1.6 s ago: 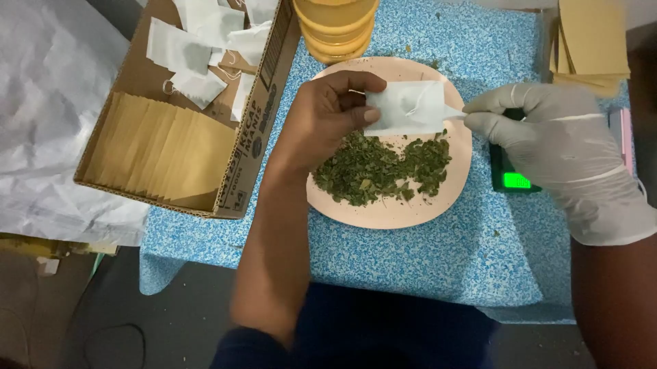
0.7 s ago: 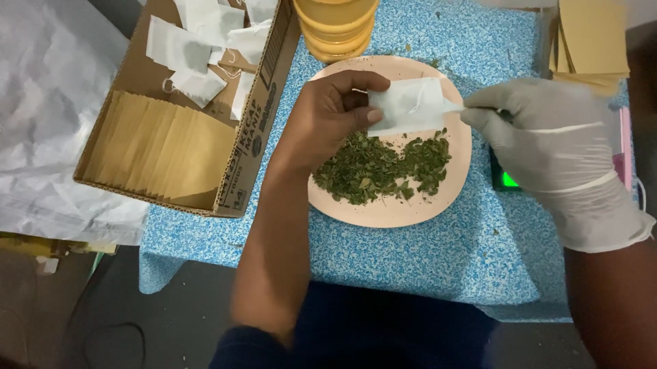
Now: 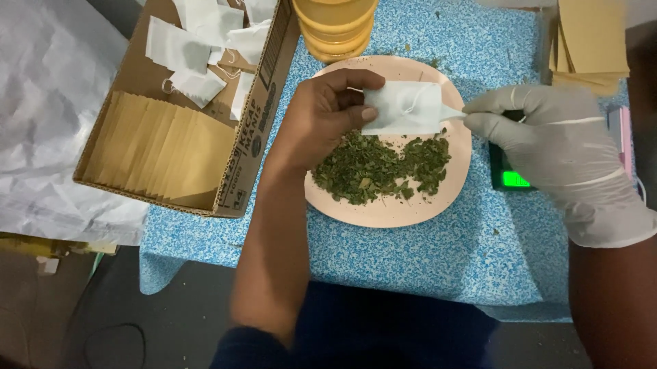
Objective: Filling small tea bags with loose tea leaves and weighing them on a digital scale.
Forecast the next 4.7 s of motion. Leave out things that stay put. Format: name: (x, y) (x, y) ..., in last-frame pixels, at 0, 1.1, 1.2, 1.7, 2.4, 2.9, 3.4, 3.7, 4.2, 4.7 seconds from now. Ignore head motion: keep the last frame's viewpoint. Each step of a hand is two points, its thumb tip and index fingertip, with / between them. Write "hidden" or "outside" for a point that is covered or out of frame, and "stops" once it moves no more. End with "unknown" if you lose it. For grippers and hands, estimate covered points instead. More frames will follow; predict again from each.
white tea bag: (402, 108) (373, 54) (376, 55) (415, 77) (489, 98) (566, 118) (490, 131) (470, 120) (465, 114) (464, 117)
small white plastic spoon: (454, 114) (436, 132) (423, 140) (429, 169) stops
left hand: (375, 110)/(380, 87) (366, 90)/(358, 50) (371, 91)/(362, 60) (414, 111)/(407, 84) (439, 124)/(446, 100) (454, 132)/(460, 113) (474, 152)/(467, 148) (453, 137)/(450, 129) (452, 133)/(449, 123) (448, 133)/(445, 129)
right hand: (462, 118)/(462, 112) (448, 138)/(454, 137) (435, 139)/(443, 136) (452, 127)/(457, 100) (503, 124)/(524, 92) (575, 147)/(605, 114) (509, 160)/(527, 129) (560, 145)/(551, 121) (555, 170)/(532, 150) (557, 170)/(529, 150)

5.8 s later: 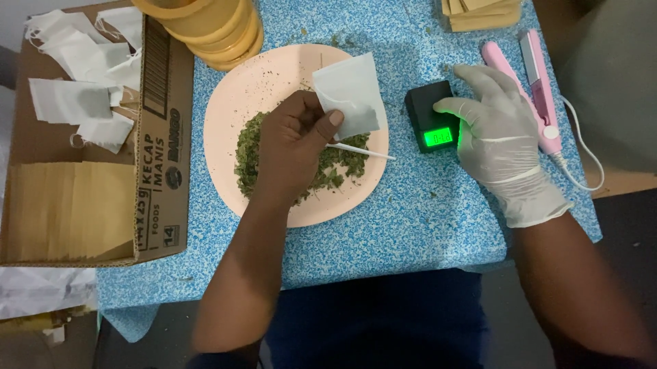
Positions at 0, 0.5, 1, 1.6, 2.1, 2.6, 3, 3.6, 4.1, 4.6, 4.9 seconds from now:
white tea bag: (348, 95) (354, 98) (358, 99) (462, 47) (469, 55) (466, 58) (441, 77) (413, 89) (360, 102) stops
left hand: (338, 116)/(337, 107) (340, 118)/(341, 107) (346, 120)/(345, 114) (338, 114)/(339, 104) (338, 112)/(335, 102) (339, 114)/(337, 103) (340, 116)/(336, 104) (357, 123)/(354, 98) (351, 122)/(349, 115) (347, 119)/(344, 116) (347, 119)/(344, 112)
right hand: (475, 119)/(442, 103) (424, 104)/(420, 67) (379, 114)/(374, 66) (480, 63)/outside (481, 66)/(503, 9) (478, 73)/(497, 13) (459, 89)/(473, 35) (432, 101)/(446, 50) (451, 103)/(448, 70) (483, 135)/(464, 126) (486, 136)/(465, 125)

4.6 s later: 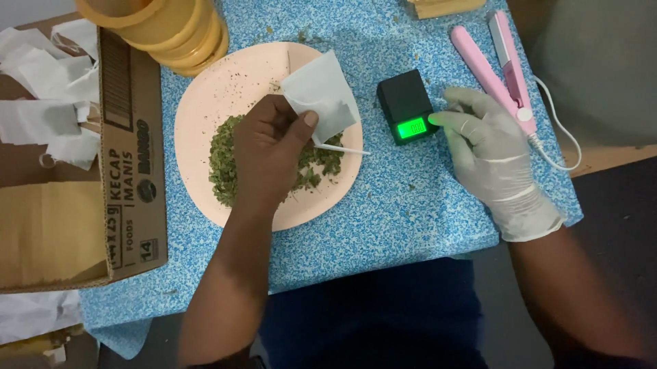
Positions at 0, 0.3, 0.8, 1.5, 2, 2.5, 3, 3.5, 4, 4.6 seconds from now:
white tea bag: (321, 95) (323, 96) (337, 105) (343, 94) (410, 66) (406, 80) (405, 85) stops
left hand: (312, 117)/(309, 114) (312, 117)/(310, 110) (325, 123)/(324, 118) (322, 122)/(319, 120) (304, 111)/(304, 104) (304, 114)/(304, 104) (304, 112)/(304, 104) (298, 110)/(298, 99) stops
right hand: (454, 123)/(435, 115) (457, 123)/(435, 113) (459, 95)/(456, 76) (362, 111)/(364, 58) (428, 82)/(437, 28) (418, 92)/(433, 38) (422, 82)/(429, 48) (446, 72)/(441, 49) stops

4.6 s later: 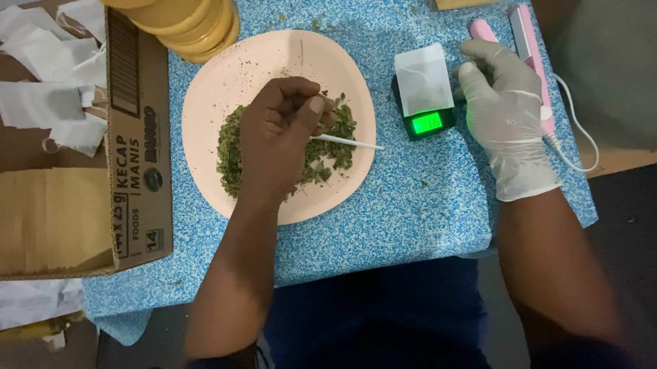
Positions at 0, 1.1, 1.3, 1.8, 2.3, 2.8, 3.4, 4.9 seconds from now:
white tea bag: (424, 80) (424, 80) (424, 80) (424, 80) (425, 73) (369, 88) (325, 83) (324, 83)
left hand: (317, 100)/(315, 90) (317, 102)/(317, 92) (318, 101)/(316, 91) (318, 101)/(318, 91) (318, 102)/(318, 91) (353, 126)/(338, 71) (315, 107)/(310, 98) (315, 106)/(311, 98)
right hand: (466, 68)/(463, 42) (465, 69)/(463, 42) (465, 68)/(462, 44) (457, 71)/(455, 45) (455, 71)/(460, 35) (401, 94)/(409, 42) (436, 98)/(427, 82) (434, 103)/(425, 91)

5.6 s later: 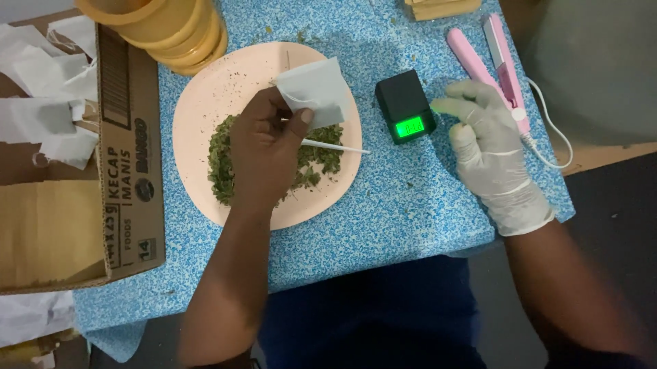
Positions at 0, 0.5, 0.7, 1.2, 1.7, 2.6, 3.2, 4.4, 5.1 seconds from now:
white tea bag: (313, 92) (314, 93) (313, 93) (318, 95) (320, 97) (327, 96) (406, 70) (403, 87) (370, 77)
left hand: (304, 112)/(298, 98) (308, 113)/(297, 96) (307, 112)/(301, 98) (311, 112)/(305, 96) (312, 116)/(306, 101) (321, 119)/(317, 103) (317, 115)/(313, 93) (313, 113)/(309, 93) (333, 125)/(318, 82)
right hand: (458, 128)/(435, 101) (454, 124)/(431, 110) (442, 128)/(426, 113) (467, 114)/(455, 82) (406, 75)/(399, 42) (350, 112)/(342, 64) (425, 82)/(426, 30) (431, 76)/(434, 49) (404, 94)/(412, 44)

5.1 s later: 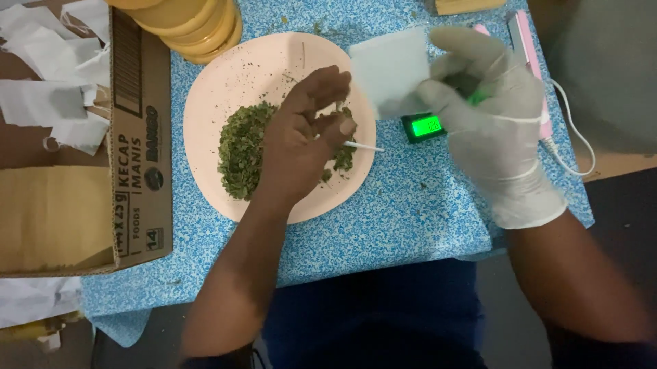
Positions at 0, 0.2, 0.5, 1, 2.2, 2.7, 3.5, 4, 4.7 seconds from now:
white tea bag: (390, 72) (356, 88) (329, 91) (324, 90) (325, 92) (331, 94) stops
left hand: (349, 121)/(336, 76) (353, 128)/(344, 103) (320, 106)/(315, 103) (317, 104)/(310, 95) (316, 104)/(313, 94) (321, 108)/(316, 102) stops
right hand: (425, 91)/(438, 38) (391, 101)/(393, 56) (438, 88)/(420, 63) (463, 101)/(432, 93) (462, 115)/(432, 94) (478, 119)/(459, 107) (469, 125)/(449, 113) (467, 123)/(451, 112) (474, 120)/(460, 102)

